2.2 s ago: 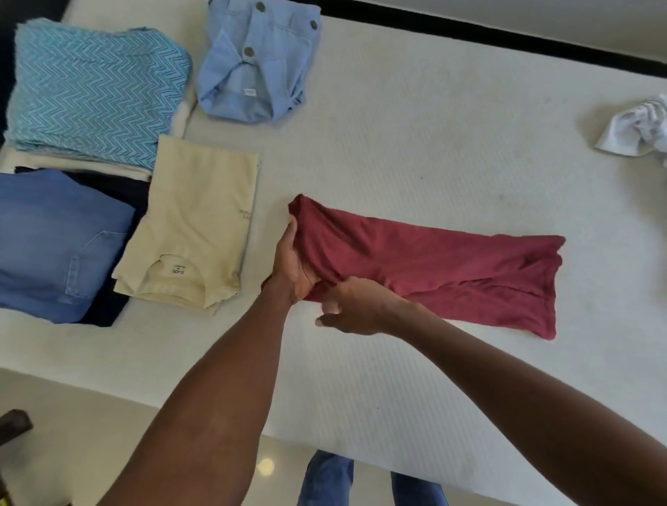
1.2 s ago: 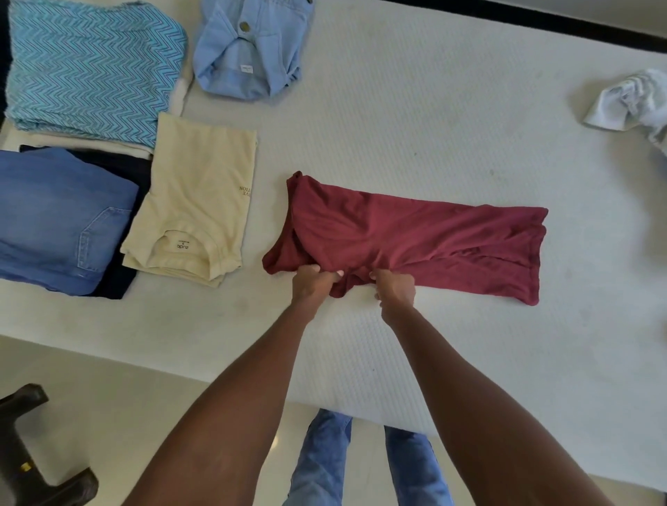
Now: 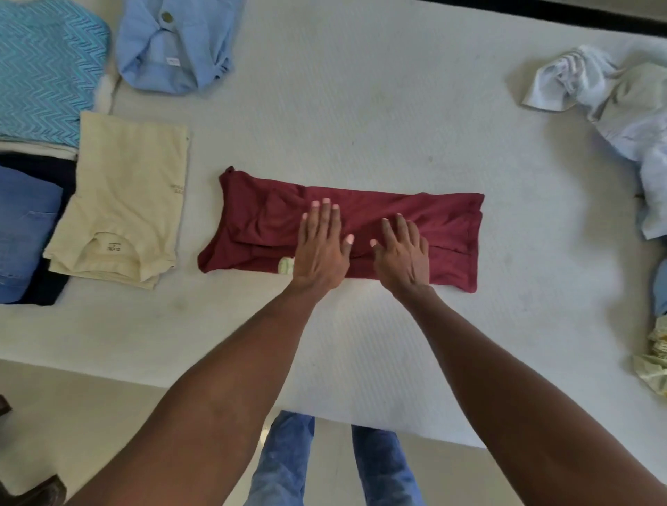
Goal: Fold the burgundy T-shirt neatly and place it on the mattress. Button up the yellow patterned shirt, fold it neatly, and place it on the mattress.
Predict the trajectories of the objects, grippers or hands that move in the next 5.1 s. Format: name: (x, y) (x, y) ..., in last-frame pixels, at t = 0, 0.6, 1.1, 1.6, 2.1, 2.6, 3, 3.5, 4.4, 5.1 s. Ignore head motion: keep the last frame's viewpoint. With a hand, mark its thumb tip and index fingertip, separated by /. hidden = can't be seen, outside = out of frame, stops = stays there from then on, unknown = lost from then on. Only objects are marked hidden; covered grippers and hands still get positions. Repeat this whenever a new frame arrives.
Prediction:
burgundy T-shirt: (346, 232) (329, 232) (337, 226) (306, 221) (309, 223) (310, 228) (264, 212) (123, 142) (133, 192) (133, 192)
left hand: (349, 236)/(331, 206) (502, 296)/(465, 236) (461, 241)/(462, 233) (246, 242)/(258, 222) (204, 263)/(212, 262) (233, 251)/(228, 252) (164, 239)/(147, 223) outside outside outside
right hand: (379, 238)/(388, 220) (478, 194)/(479, 186) (477, 201)/(470, 195) (228, 139)/(248, 174) (254, 173)/(274, 148) (244, 197)/(249, 185) (252, 201)/(250, 187) (33, 106)/(24, 104) (30, 295)/(50, 273) outside

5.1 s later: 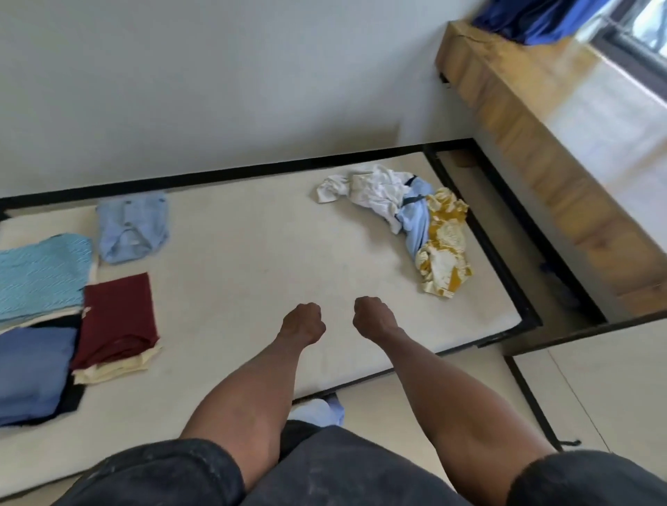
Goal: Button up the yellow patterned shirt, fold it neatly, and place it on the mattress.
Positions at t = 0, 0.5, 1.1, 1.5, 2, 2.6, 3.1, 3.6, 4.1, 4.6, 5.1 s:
yellow patterned shirt: (444, 242) (444, 242) (444, 242) (443, 252) (445, 225) (384, 231) (332, 236) (313, 258) (259, 227) (243, 239) (239, 233)
left hand: (312, 324)/(317, 324) (395, 254)/(396, 255) (428, 214)/(425, 215) (429, 235)/(428, 237) (452, 234)/(441, 221) (383, 139)/(386, 150) (321, 176)/(320, 193) (272, 147)/(311, 163) (107, 129)/(140, 128) (179, 162)/(170, 152) (125, 61)/(139, 88)
right hand: (369, 319)/(363, 319) (459, 261)/(452, 265) (457, 235)/(450, 239) (449, 258)/(442, 255) (455, 206)/(452, 206) (508, 112)/(503, 102) (438, 150)/(448, 121) (382, 219)/(377, 227) (323, 119)/(309, 106) (151, 137)/(157, 137) (213, 220)/(226, 198)

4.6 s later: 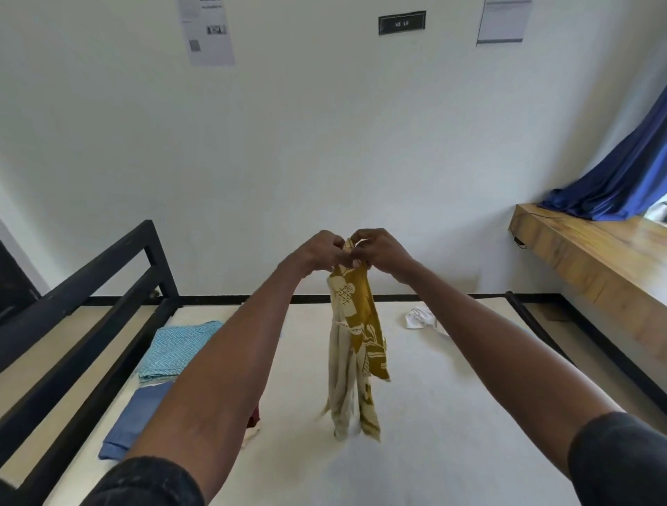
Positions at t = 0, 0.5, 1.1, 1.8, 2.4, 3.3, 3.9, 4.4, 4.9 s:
yellow patterned shirt: (352, 334) (352, 329) (338, 331) (366, 318) (371, 313) (377, 369) (367, 345) (366, 435) (366, 433)
left hand: (356, 264)/(349, 261) (350, 221)/(350, 231) (286, 233)/(304, 228) (310, 235)/(315, 223) (323, 246)/(321, 246) (341, 310)/(346, 308) (357, 303)/(348, 298) (344, 391)/(335, 398) (341, 333)/(330, 334)
right hand: (348, 251)/(350, 252) (358, 301)/(364, 292) (399, 277)/(388, 265) (428, 229)/(425, 220) (435, 242)/(430, 243) (415, 299)/(419, 300) (405, 289)/(411, 294) (406, 395)/(406, 400) (375, 344)/(381, 339)

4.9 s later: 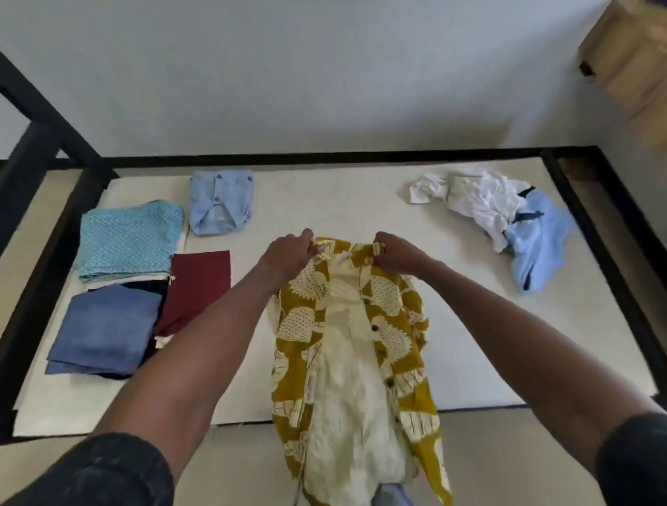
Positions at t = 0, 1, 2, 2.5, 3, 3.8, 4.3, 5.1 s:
yellow patterned shirt: (352, 370) (337, 314) (340, 319) stops
left hand: (321, 248)/(305, 247) (316, 246)/(309, 245) (318, 397)/(318, 394) (343, 390)/(342, 389) (348, 379)/(341, 378) (336, 377)/(342, 377) (346, 377)/(344, 377) (337, 349)/(340, 353)
right hand: (368, 262)/(377, 254) (351, 249)/(348, 241) (397, 390)/(394, 383) (378, 382)/(380, 396) (364, 374)/(364, 376) (346, 376)/(347, 375) (347, 376)/(346, 376) (351, 353)/(346, 351)

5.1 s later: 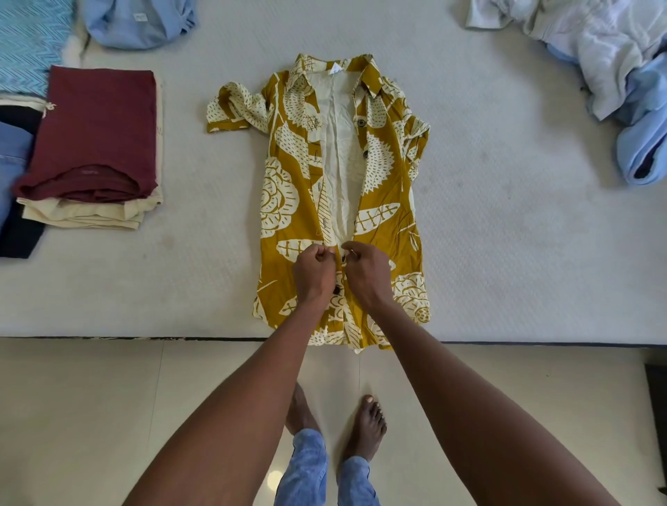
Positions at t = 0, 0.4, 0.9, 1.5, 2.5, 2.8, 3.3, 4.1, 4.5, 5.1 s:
left hand: (329, 247)/(333, 254) (335, 259)/(331, 265) (326, 259)/(336, 252) (332, 258)/(335, 254) (328, 255)/(333, 257) (323, 228)/(324, 234) (341, 223)/(329, 220) (339, 218)/(342, 219) (334, 222)/(339, 218) (331, 219)/(337, 219)
right hand: (352, 255)/(344, 252) (350, 255)/(350, 259) (350, 255)/(340, 251) (346, 259)/(342, 256) (346, 260)/(342, 258) (353, 230)/(348, 232) (361, 221)/(364, 214) (366, 226)/(360, 226) (350, 219)/(341, 215) (352, 216)/(342, 212)

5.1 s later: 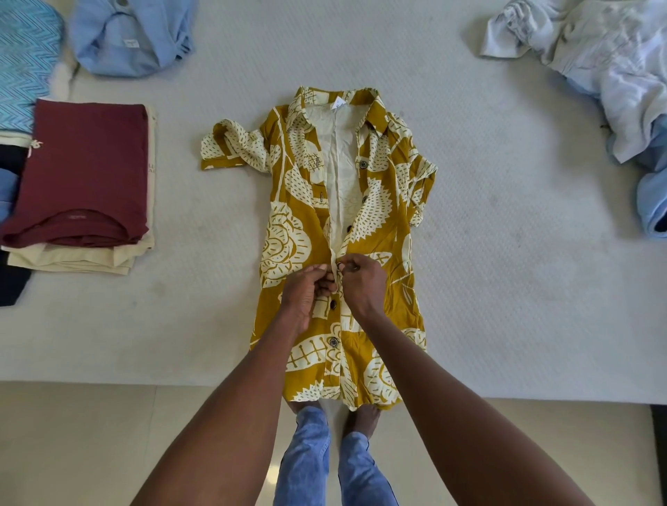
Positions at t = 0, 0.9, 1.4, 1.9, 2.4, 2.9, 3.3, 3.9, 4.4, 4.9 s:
left hand: (328, 270)/(334, 271) (338, 268)/(336, 272) (318, 251)/(320, 259) (324, 234)/(330, 236) (342, 229)/(329, 228) (326, 229)/(334, 226) (336, 224)/(336, 231) stops
right hand: (350, 266)/(341, 261) (338, 260)/(340, 269) (356, 255)/(351, 242) (360, 232)/(359, 231) (361, 235)/(372, 230) (348, 228)/(341, 225) (345, 232)/(344, 232) (350, 229)/(349, 225) (351, 230)/(340, 229) (345, 231)/(337, 229)

